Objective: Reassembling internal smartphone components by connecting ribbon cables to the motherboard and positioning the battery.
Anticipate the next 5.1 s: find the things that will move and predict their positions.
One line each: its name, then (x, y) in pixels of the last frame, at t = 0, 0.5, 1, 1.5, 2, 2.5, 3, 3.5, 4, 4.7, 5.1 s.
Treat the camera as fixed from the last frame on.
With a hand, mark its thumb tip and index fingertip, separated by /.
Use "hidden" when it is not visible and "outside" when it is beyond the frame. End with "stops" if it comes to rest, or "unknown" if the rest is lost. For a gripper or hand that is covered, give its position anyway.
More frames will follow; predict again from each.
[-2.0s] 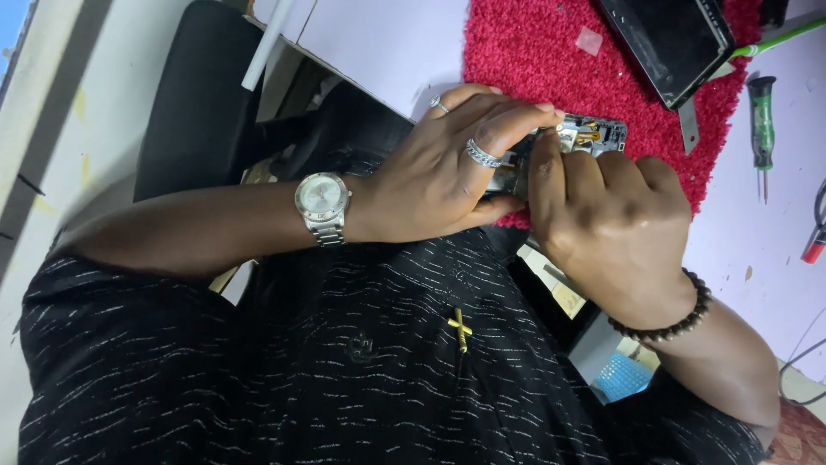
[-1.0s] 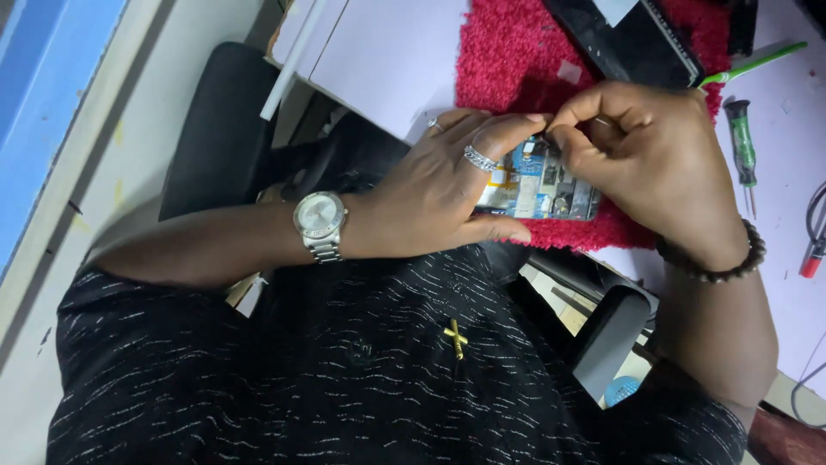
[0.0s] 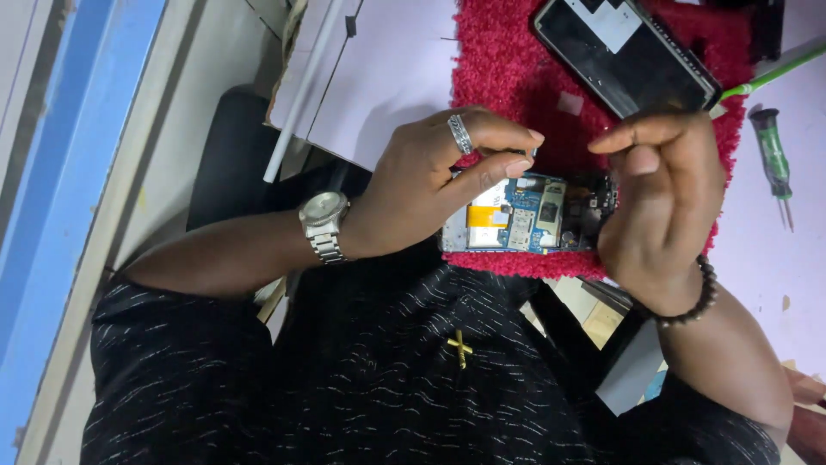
small camera module: (532, 152) (522, 149) (519, 149) (518, 148) (509, 129) (510, 131) (511, 132) (512, 134) (520, 145) (532, 160) hidden
thin metal needle: (581, 129) (574, 131) (548, 151) (547, 149) (549, 133) (549, 129) (550, 127) (549, 132) (616, 112) (622, 90) (622, 90)
left hand: (522, 167)/(534, 142) (515, 161)/(535, 131) (514, 157)/(534, 132) (513, 157)/(532, 131) (511, 146)/(519, 117) (509, 148)/(519, 117) (510, 147)/(520, 118) (511, 150)/(520, 119) (515, 148)/(523, 135) (516, 156)/(526, 145) (538, 203)/(534, 131)
right hand: (651, 147)/(606, 143) (606, 162)/(603, 171) (590, 151)/(611, 156) (589, 141)/(606, 145) (587, 128)/(609, 130) (589, 129)/(620, 125) (593, 129)/(625, 121) (586, 129)/(617, 122) (666, 83)/(686, 69) (538, 173)/(541, 151) (600, 138)/(611, 129)

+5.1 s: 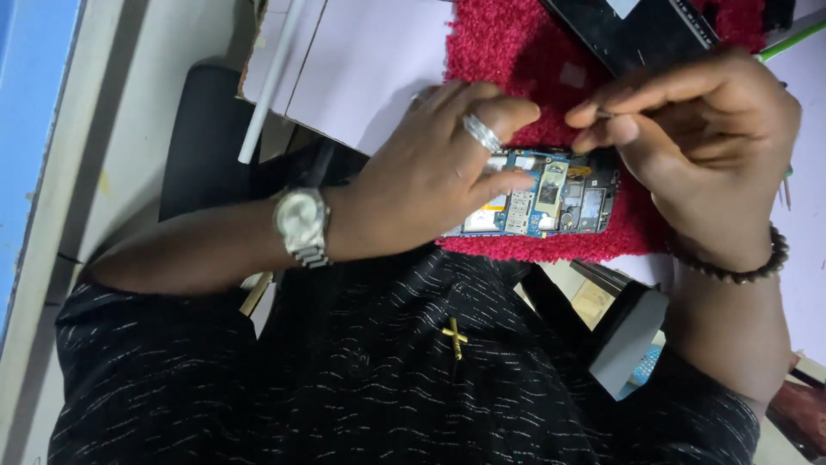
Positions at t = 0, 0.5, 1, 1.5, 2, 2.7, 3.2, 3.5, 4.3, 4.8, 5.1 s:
left hand: (533, 192)/(530, 115) (533, 252)/(549, 120) (532, 245)/(539, 126) (534, 239)/(537, 123) (537, 239)/(532, 121) (528, 235)/(533, 129) (528, 238)/(536, 134) (529, 238)/(536, 136) (530, 238)/(532, 133) stops
right hand: (600, 122)/(611, 113) (574, 140)/(574, 114) (573, 148)/(578, 130) (559, 163)/(556, 146) (548, 165)/(552, 150) (543, 170)/(548, 149) (548, 167)/(569, 160) (544, 168)/(554, 149) (544, 177)/(541, 134) (536, 180)/(539, 129) (535, 177)/(550, 130)

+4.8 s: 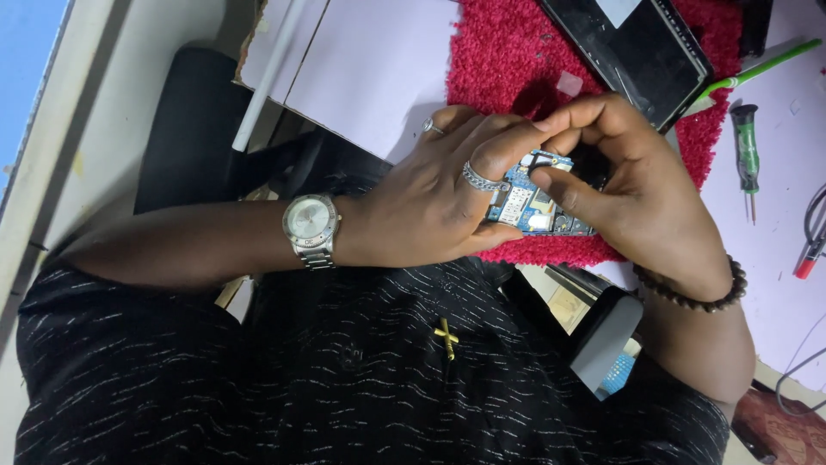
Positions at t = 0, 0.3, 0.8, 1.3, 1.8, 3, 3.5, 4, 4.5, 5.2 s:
opened smartphone chassis with battery: (514, 195) (511, 194) (513, 195) (513, 193) (516, 190) (529, 190) (547, 193) (535, 194) (519, 190) (558, 200)
blue motherboard: (529, 195) (528, 194) (529, 195) (530, 193) (534, 190) (549, 194) (572, 195) (566, 184) (551, 178) (587, 190)
small camera module: (542, 161) (541, 159) (540, 160) (541, 157) (545, 160) (556, 161) (568, 156) (580, 150) (564, 147) hidden
left hand: (523, 235)/(536, 132) (521, 232)/(535, 132) (526, 230)/(535, 131) (528, 227)/(536, 130) (530, 224)/(536, 129) (537, 250)/(550, 141) (562, 265)/(601, 130) (556, 248)/(583, 108) (530, 239)/(561, 108) (564, 252)/(645, 122)
right hand: (536, 179)/(541, 129) (534, 176)/(552, 131) (539, 172)/(557, 117) (539, 173)/(552, 110) (563, 140)/(566, 105) (645, 215)/(646, 212) (593, 233)/(616, 207) (612, 239)/(624, 202) (605, 241)/(620, 189) (628, 246)/(635, 195)

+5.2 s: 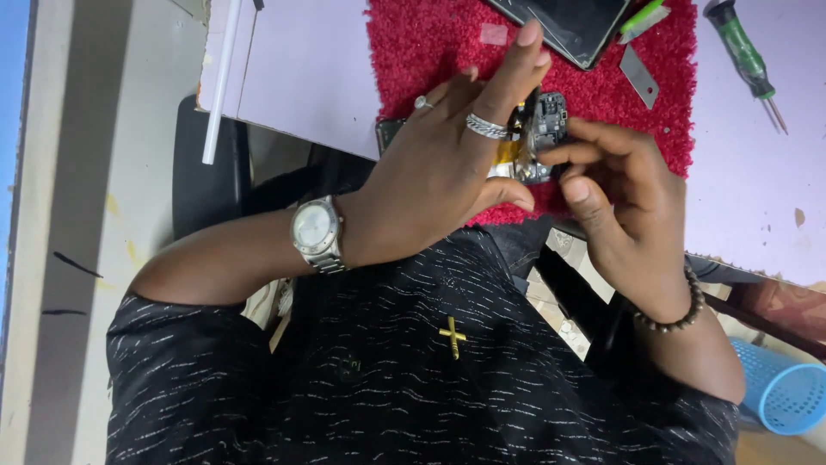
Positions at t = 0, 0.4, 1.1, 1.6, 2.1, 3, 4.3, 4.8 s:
opened smartphone chassis with battery: (497, 152) (476, 147) (486, 148) (488, 150) (484, 147) (471, 150) (479, 151) (463, 136)
blue motherboard: (523, 136) (552, 135) (541, 130) (548, 135) (539, 134) (533, 133) (546, 149) (522, 175)
left hand: (538, 210)/(527, 45) (526, 179)/(547, 58) (483, 227)/(499, 88) (476, 228)/(501, 97) (466, 224)/(500, 102) (466, 256)/(448, 187) (476, 249)/(504, 184) (453, 203)/(463, 183)
right hand: (574, 180)/(577, 130) (552, 161)/(593, 102) (551, 152)/(584, 107) (556, 159)/(590, 113) (563, 152)/(594, 112) (509, 195)/(504, 187) (584, 153)/(574, 130) (578, 172)/(575, 137)

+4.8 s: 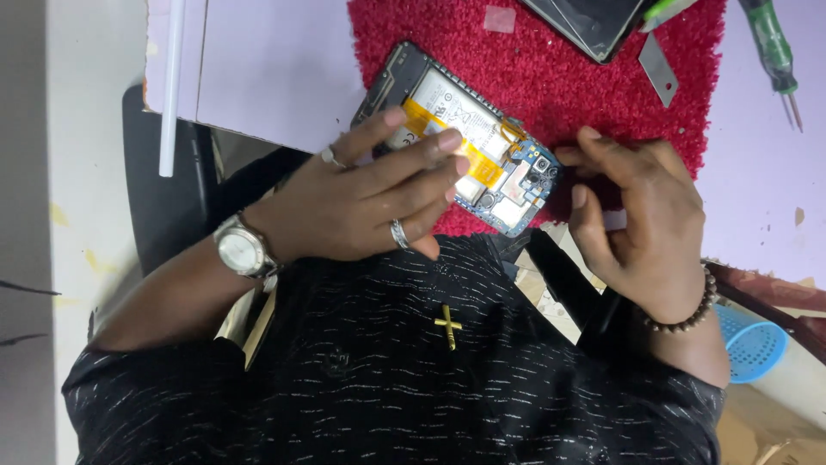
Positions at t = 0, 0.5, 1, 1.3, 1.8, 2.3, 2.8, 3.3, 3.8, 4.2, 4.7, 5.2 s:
opened smartphone chassis with battery: (456, 138) (451, 141) (448, 137) (448, 139) (447, 140) (447, 141) (439, 147) (413, 173) (481, 187) (659, 148) (677, 181) (678, 216)
blue motherboard: (521, 185) (517, 188) (512, 186) (510, 188) (514, 187) (512, 192) (500, 205) (456, 246) (499, 202) (575, 126) (574, 191) (562, 213)
left hand: (444, 214)/(455, 192) (469, 261)/(481, 215) (471, 262)/(480, 210) (467, 261)/(477, 210) (466, 239)/(478, 212) (465, 219)/(476, 215) (467, 213)/(473, 221) (442, 235)/(446, 241) unknown
right hand: (583, 184)/(582, 144) (562, 186)/(539, 159) (530, 188)/(512, 171) (526, 189)/(511, 170) (541, 180)/(522, 169) (553, 179)/(521, 154) (534, 216)/(601, 142) (503, 228)/(527, 176) (532, 188)/(583, 201) (740, 125)/(751, 115) outside outside/(813, 153)

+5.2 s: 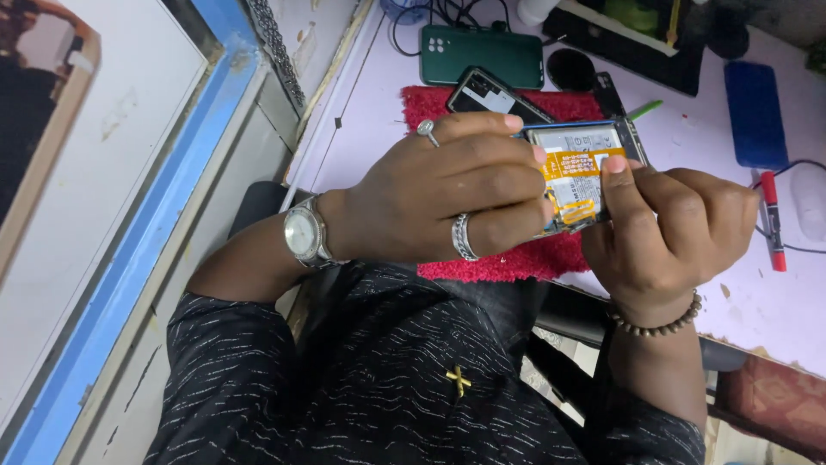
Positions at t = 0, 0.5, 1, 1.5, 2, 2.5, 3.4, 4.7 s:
opened smartphone chassis with battery: (563, 174) (540, 191) (540, 179) (534, 165) (536, 167) (538, 179) (559, 179) (484, 173)
blue motherboard: (523, 186) (523, 202) hidden hidden hidden hidden (493, 202) hidden
left hand: (536, 203)/(536, 209) (509, 165)/(532, 180) (534, 166)/(530, 179) (538, 187)/(535, 202) (548, 227)/(542, 220) (543, 251)/(541, 241) (535, 298)/(531, 246) (496, 200)/(494, 198)
right hand: (633, 182)/(614, 162) (553, 190)/(580, 173) (559, 201)/(573, 193) (551, 200)/(575, 206) (567, 215)/(576, 215) (565, 221)/(585, 227) (571, 250)/(589, 241) (506, 217)/(507, 209)

